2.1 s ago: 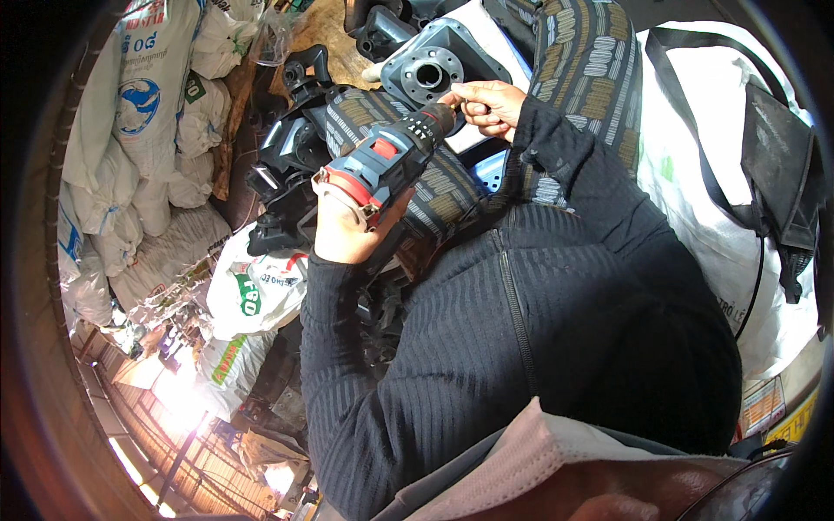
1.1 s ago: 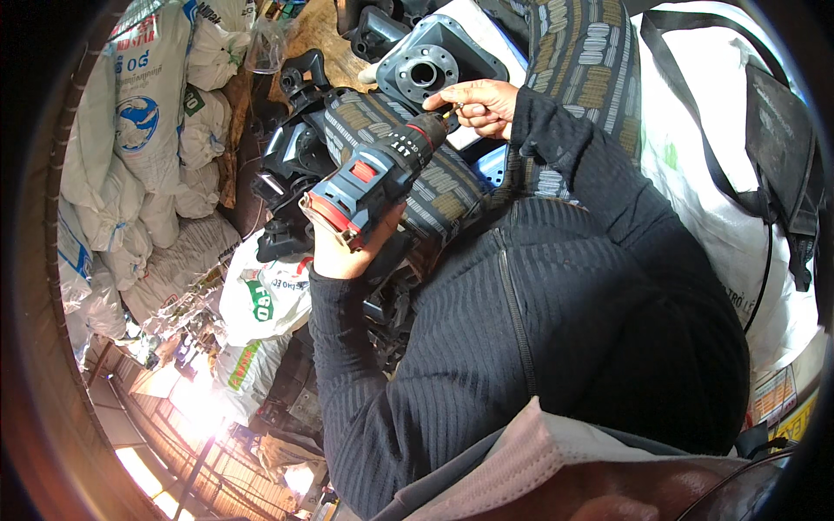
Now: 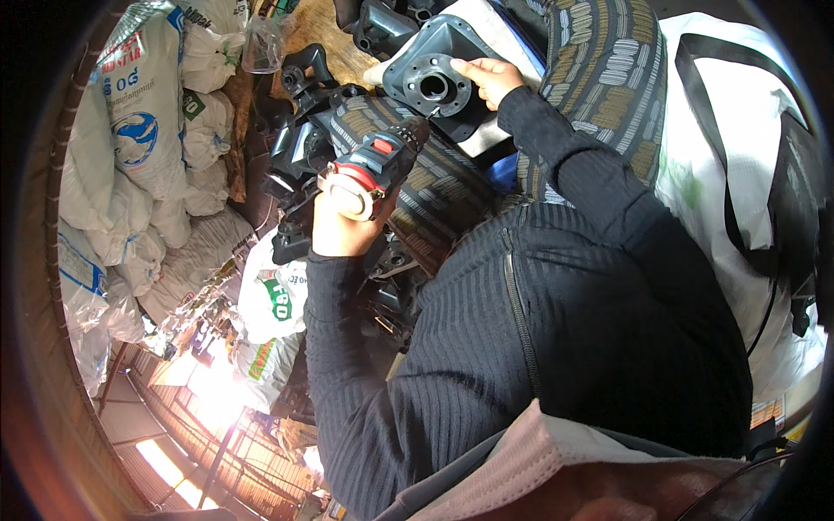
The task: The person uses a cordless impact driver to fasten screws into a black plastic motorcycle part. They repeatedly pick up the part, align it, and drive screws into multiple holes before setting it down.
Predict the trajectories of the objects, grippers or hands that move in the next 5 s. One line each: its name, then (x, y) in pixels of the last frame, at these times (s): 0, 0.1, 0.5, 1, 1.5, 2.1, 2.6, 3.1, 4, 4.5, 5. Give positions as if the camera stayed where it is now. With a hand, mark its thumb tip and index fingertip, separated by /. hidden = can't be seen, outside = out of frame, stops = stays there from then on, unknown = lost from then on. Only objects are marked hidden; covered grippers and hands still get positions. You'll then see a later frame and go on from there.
blue and red cordless driver: (375, 162) (376, 154) (393, 173) (378, 158) (408, 173) (382, 177) (374, 184) (378, 156) (419, 160) (428, 186) (472, 210)
black plastic horn-shaped part: (440, 72) (441, 71) (445, 73) (440, 73) (450, 67) (450, 67) (450, 67) (450, 67) (457, 55) (453, 62) (351, 205)
left hand: (391, 193)/(379, 166) (386, 190)/(376, 160) (394, 192)/(386, 146) (398, 195)/(380, 164) (439, 216)/(430, 193) (419, 217)/(409, 201) (411, 220)/(403, 211) (408, 195)/(396, 168) (431, 181)/(418, 120) (432, 214)/(417, 174) (378, 183)/(386, 172)
right hand: (451, 64)/(457, 74) (451, 65)/(457, 78) (451, 73)/(459, 85) (471, 62)/(466, 74) (498, 69)/(458, 81) (486, 85)/(459, 88) (477, 99)/(464, 95) (491, 65)/(476, 63) (457, 78)/(457, 94) (456, 63)/(460, 75) (446, 67)/(440, 79)

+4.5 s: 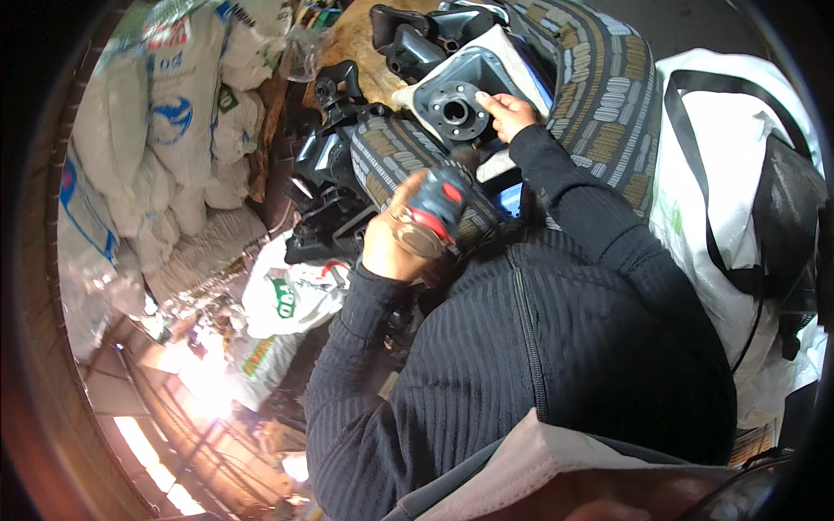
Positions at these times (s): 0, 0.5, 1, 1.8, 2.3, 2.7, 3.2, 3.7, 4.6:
blue and red cordless driver: (437, 208) (476, 235) (476, 235) (476, 235) (442, 217) (457, 264) (454, 256) (454, 256) (459, 243)
black plastic horn-shaped part: (467, 96) (387, 189) (334, 94) (351, 97) stops
black plastic horn-shaped part: (414, 51) (414, 51) (414, 51) (417, 55) (348, 32) (473, 109) stops
round black flange with holes: hidden hidden hidden hidden hidden hidden (360, 241) (317, 219) (466, 118)
handful of silver screws: hidden hidden (541, 101) (514, 106) hidden hidden hidden (560, 89) (529, 98)
left hand: (438, 232)/(428, 195) (392, 199)/(400, 191) (348, 90)/(351, 103) (416, 77)/(407, 76) (348, 46)/(346, 45) (492, 116)/(477, 101) (359, 240)/(352, 235) (325, 221)/(319, 218) (431, 268)/(433, 226)
right hand: (471, 98)/(474, 109) (461, 100)/(455, 111) (527, 76)/(516, 74) (496, 90)/(484, 92) (418, 226)/(413, 205) (455, 284)/(454, 279) (478, 168)/(473, 176) (548, 70)/(534, 56) (520, 72)/(498, 68)

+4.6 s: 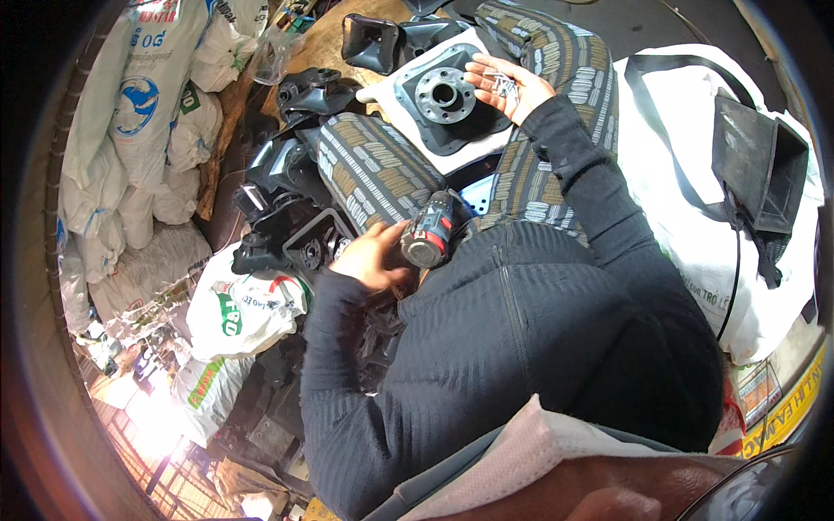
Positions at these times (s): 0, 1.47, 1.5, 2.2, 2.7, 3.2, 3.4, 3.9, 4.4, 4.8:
blue and red cordless driver: (427, 232) (377, 193) (380, 193) (353, 134) (341, 122) (347, 113) (353, 111) (365, 126) (372, 181) (425, 241)
handful of silver screws: (503, 87) (489, 137) (488, 137) hidden hidden hidden hidden hidden hidden hidden
left hand: (398, 259)/(401, 214) (393, 213)/(388, 197) (393, 208)/(391, 194) (374, 163)/(360, 143) (367, 147)/(356, 130) (365, 141)/(355, 114) (372, 133)/(360, 109) (380, 142)/(369, 126) (388, 202)/(375, 162) (425, 158)/(398, 97)
right hand: (497, 63)/(476, 60) (462, 111)/(456, 127) (461, 108)/(453, 126) (452, 88)/(459, 99) (445, 82)/(453, 93) (452, 88)/(461, 101) (454, 92)/(464, 104) (454, 92)/(464, 104) (462, 72)/(464, 88) (465, 71)/(464, 84)

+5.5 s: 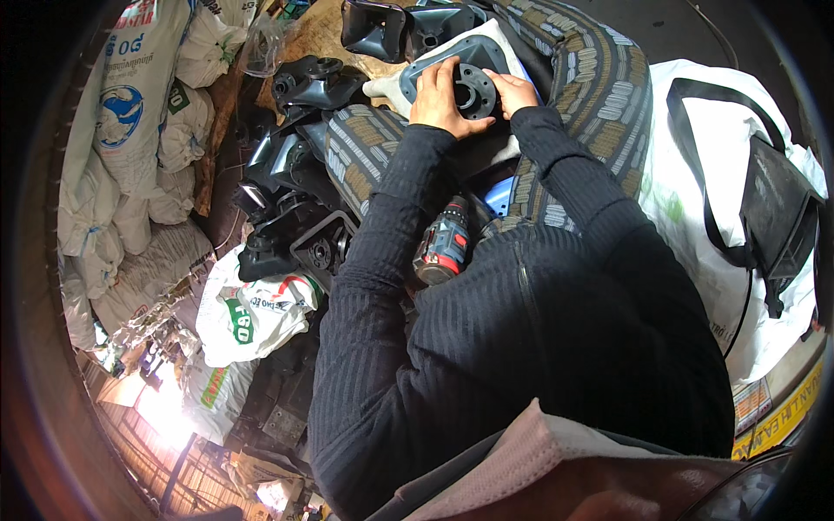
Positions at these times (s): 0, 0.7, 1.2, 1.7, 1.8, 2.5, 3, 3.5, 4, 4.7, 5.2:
blue and red cordless driver: (443, 244) (435, 229) (420, 190) (414, 197) (408, 198) (398, 207) (408, 204) (388, 156) (397, 167) (392, 157) (428, 191)
round black flange with holes: (468, 92) (462, 93) (462, 93) (462, 93) (462, 93) (462, 93) (462, 93) (456, 97) (449, 103) (449, 100) (456, 94)
handful of silver screws: hidden (527, 109) (535, 110) (516, 111) (514, 113) (497, 147) (469, 153) hidden hidden hidden (496, 129)
left hand: (490, 124)/(453, 56) (434, 259)/(423, 221) (457, 235)/(442, 203) (454, 233)/(448, 212) (447, 233)/(440, 215) (432, 231)/(426, 210) (430, 238)/(400, 184) (409, 190)/(395, 167) (411, 193)/(409, 155) (419, 187)/(401, 168) (466, 218)/(462, 197)
right hand: (485, 69)/(482, 79) (521, 83)/(500, 73) (527, 96)/(511, 88) (512, 86)/(493, 82) (506, 86)/(486, 90) (476, 112)/(464, 123) (455, 123)/(442, 131) (494, 83)/(483, 83) (479, 93)/(470, 97) (495, 93)/(482, 93) (490, 107)/(476, 92)

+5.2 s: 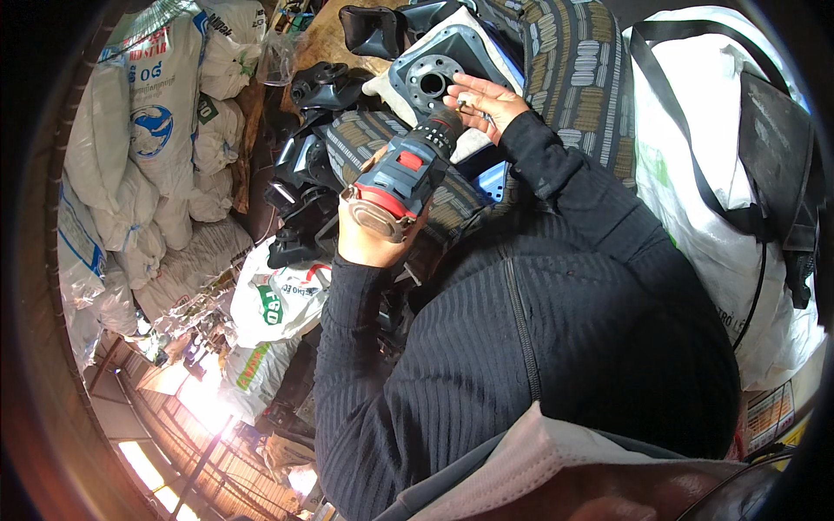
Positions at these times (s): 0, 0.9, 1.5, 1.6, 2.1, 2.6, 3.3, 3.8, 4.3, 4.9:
blue and red cordless driver: (401, 176) (406, 174) (392, 151) (398, 154) (414, 177) (396, 154) (394, 175) (375, 172) (373, 171) (395, 185)
handful of silver screws: (477, 112) (476, 114) hidden hidden hidden (498, 108) (477, 114) (480, 117) (474, 114) (473, 112)
left hand: (427, 197)/(419, 177) (415, 202)/(401, 160) (408, 167)/(402, 136) (408, 170)/(404, 131) (420, 178)/(418, 128) (420, 168)/(416, 140) (417, 206)/(407, 185) (405, 197)/(395, 179) (396, 184)/(388, 171) (395, 185)/(392, 142)
right hand: (466, 92)/(455, 78) (460, 94)/(451, 84) (463, 74)/(459, 89) (462, 74)/(459, 93) (463, 80)/(459, 102) (493, 78)/(471, 77) (472, 82)/(438, 86) (462, 90)/(450, 96) (462, 84)/(451, 93) (458, 87)/(453, 101)

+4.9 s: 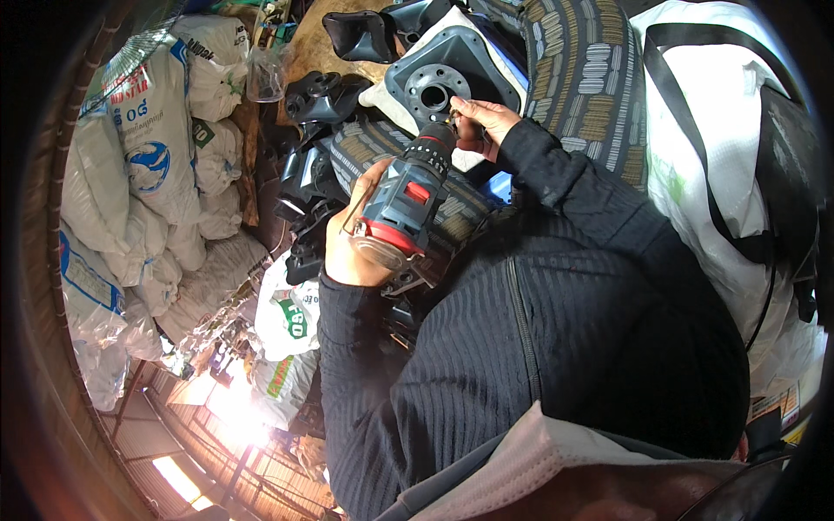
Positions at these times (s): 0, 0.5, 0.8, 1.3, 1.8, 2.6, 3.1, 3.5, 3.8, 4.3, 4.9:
blue and red cordless driver: (405, 204) (390, 193) (379, 162) (365, 122) (383, 155) (471, 234) (456, 233) stops
black plastic horn-shaped part: (450, 79) (450, 79) (447, 80) (449, 78) (450, 70) (391, 109) (271, 230) (290, 183) (278, 152) (278, 152) hidden
black plastic horn-shaped part: (360, 35) (360, 35) (360, 35) (360, 35) (360, 35) (360, 35) (360, 35) (360, 35) (360, 35) (333, 59) (393, 90)
round black flange with holes: (435, 94) (435, 94) (437, 96) (438, 106) (440, 110) (441, 81) (266, 172) (295, 153) hidden hidden hidden
left hand: (406, 214)/(398, 173) (418, 214)/(411, 186) (405, 190)/(399, 163) (386, 148)/(389, 116) (379, 169)/(389, 137) (440, 279)/(409, 227) (290, 196)/(295, 194) (320, 170)/(319, 178) (304, 116)/(285, 117) (372, 23)/(370, 28) (418, 147)/(399, 125)
right hand: (458, 100)/(454, 113) (460, 92)/(449, 104) (480, 81)/(472, 91) (453, 100)/(460, 105) (453, 109)/(461, 115) (471, 73)/(468, 77) (459, 61)/(448, 67) (473, 59)/(467, 64) (459, 86)/(452, 91) (456, 94)/(447, 98) (450, 87)/(428, 51)

